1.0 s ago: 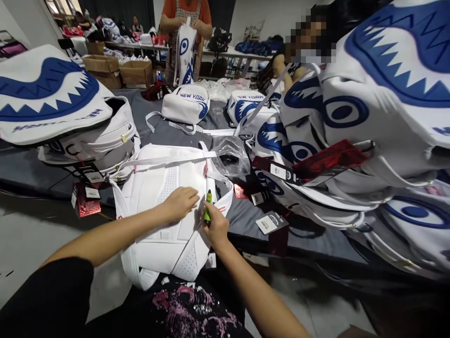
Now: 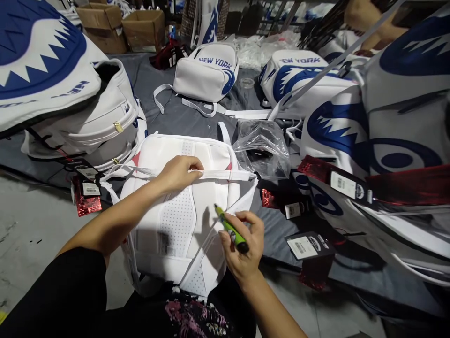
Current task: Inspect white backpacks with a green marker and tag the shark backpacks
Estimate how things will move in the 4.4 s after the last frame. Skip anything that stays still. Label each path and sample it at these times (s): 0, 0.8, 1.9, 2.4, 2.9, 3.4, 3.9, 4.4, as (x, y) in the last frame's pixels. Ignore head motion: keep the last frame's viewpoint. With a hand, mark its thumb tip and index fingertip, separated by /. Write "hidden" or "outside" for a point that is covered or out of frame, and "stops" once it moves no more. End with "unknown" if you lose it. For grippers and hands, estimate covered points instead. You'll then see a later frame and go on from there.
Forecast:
white backpack: (183, 211) (179, 215) (179, 229) (179, 225) (179, 213) (175, 212) (175, 208) (175, 198)
green marker: (231, 229) (231, 207) (273, 231) (267, 240) (261, 247) (208, 226) (219, 224) (250, 211)
left hand: (199, 173)/(202, 174) (210, 193)/(214, 199) (180, 181)/(182, 184) (179, 190)/(181, 177) (228, 199)/(217, 193) (223, 180)/(212, 172) (219, 185)/(211, 175) (213, 204)/(209, 200)
right hand: (225, 229)/(226, 218) (218, 201)/(213, 199) (252, 219)/(248, 229) unknown

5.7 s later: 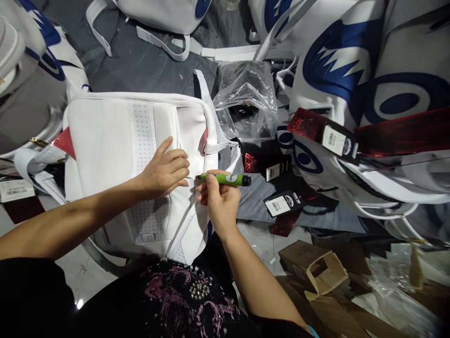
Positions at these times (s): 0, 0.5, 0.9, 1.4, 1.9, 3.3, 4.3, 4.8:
white backpack: (139, 171) (141, 169) (139, 173) (138, 210) (140, 208) (167, 239) (163, 226) (156, 227)
green marker: (224, 178) (222, 179) (221, 182) (214, 180) (214, 183) (169, 242) (180, 199) (181, 203)
left hand: (192, 183)/(185, 176) (192, 182)/(184, 176) (190, 182)/(183, 176) (188, 181)/(183, 176) (185, 183)/(184, 168) (153, 178)/(162, 134) (161, 181)/(171, 143) (161, 179)/(173, 144)
right hand: (208, 172)/(205, 176) (209, 172)/(205, 175) (206, 175)/(203, 177) (197, 175)/(196, 179) (194, 179)/(195, 176) (158, 234)/(147, 226) (164, 200)/(167, 193) (168, 208)/(167, 198)

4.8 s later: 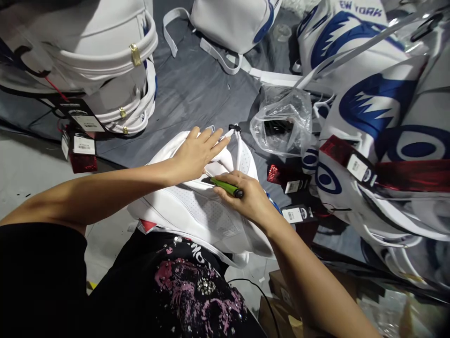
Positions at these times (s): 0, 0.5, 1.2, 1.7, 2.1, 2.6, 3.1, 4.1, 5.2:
green marker: (226, 187) (225, 185) (214, 184) (214, 185) (213, 186) (212, 184) (202, 182) (195, 179) (195, 179)
left hand: (205, 166)/(228, 138) (207, 162)/(229, 138) (209, 160)/(228, 139) (207, 160)/(228, 139) (207, 158)/(228, 139) (207, 158)/(227, 139) (185, 171)/(221, 135) (177, 162)/(212, 127) (179, 164)/(212, 128)
right hand: (215, 188)/(212, 181) (218, 187)/(212, 180) (207, 183)/(203, 179) (205, 181)/(205, 180) (205, 180)/(203, 180) (205, 180)/(204, 178) (194, 179)/(194, 174) (186, 175)/(186, 170) (189, 178)/(183, 168)

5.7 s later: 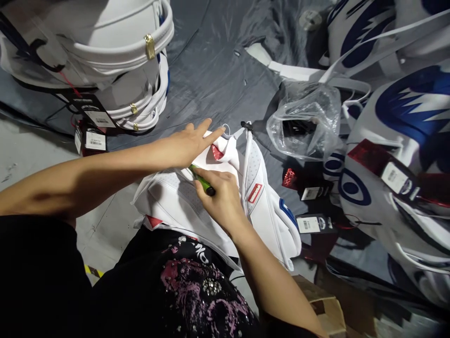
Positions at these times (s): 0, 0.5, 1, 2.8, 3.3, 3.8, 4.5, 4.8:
white backpack: (213, 202) (213, 201) (209, 198) hidden hidden hidden (229, 177) (228, 183)
left hand: (190, 161)/(224, 127) (187, 157)/(224, 128) (184, 152)/(217, 129) unknown
right hand: (198, 180)/(190, 169) (198, 180)/(191, 169) (196, 178)/(191, 168) (290, 139)/(294, 122) (281, 148)/(281, 133) (279, 145)/(279, 135) (267, 151)/(271, 145) (273, 158)/(277, 154)

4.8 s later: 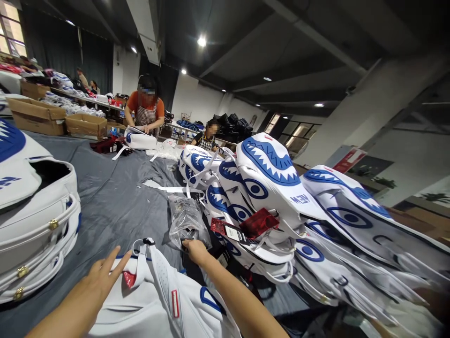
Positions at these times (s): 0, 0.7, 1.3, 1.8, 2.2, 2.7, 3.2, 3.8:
white backpack: (155, 300) (149, 318) outside outside outside outside outside outside
green marker: hidden hidden (174, 302) (195, 295) (189, 299) (168, 323) (177, 299) (165, 310)
small black card tag: (186, 244) (188, 230) (142, 300) (130, 319) (159, 316) (139, 324) (149, 303) outside
left hand: (92, 310)/(127, 255) (93, 300)/(129, 254) (147, 302)/(146, 311) (123, 322)/(131, 320) outside/(143, 325) (122, 337)/(127, 336) outside/(117, 335) outside/(68, 301)
right hand: (185, 249)/(186, 244) (195, 229)/(190, 221) (149, 295)/(141, 296) (169, 281)/(173, 294) (163, 298)/(178, 310) (143, 322)/(143, 328) (156, 298)/(157, 313) outside

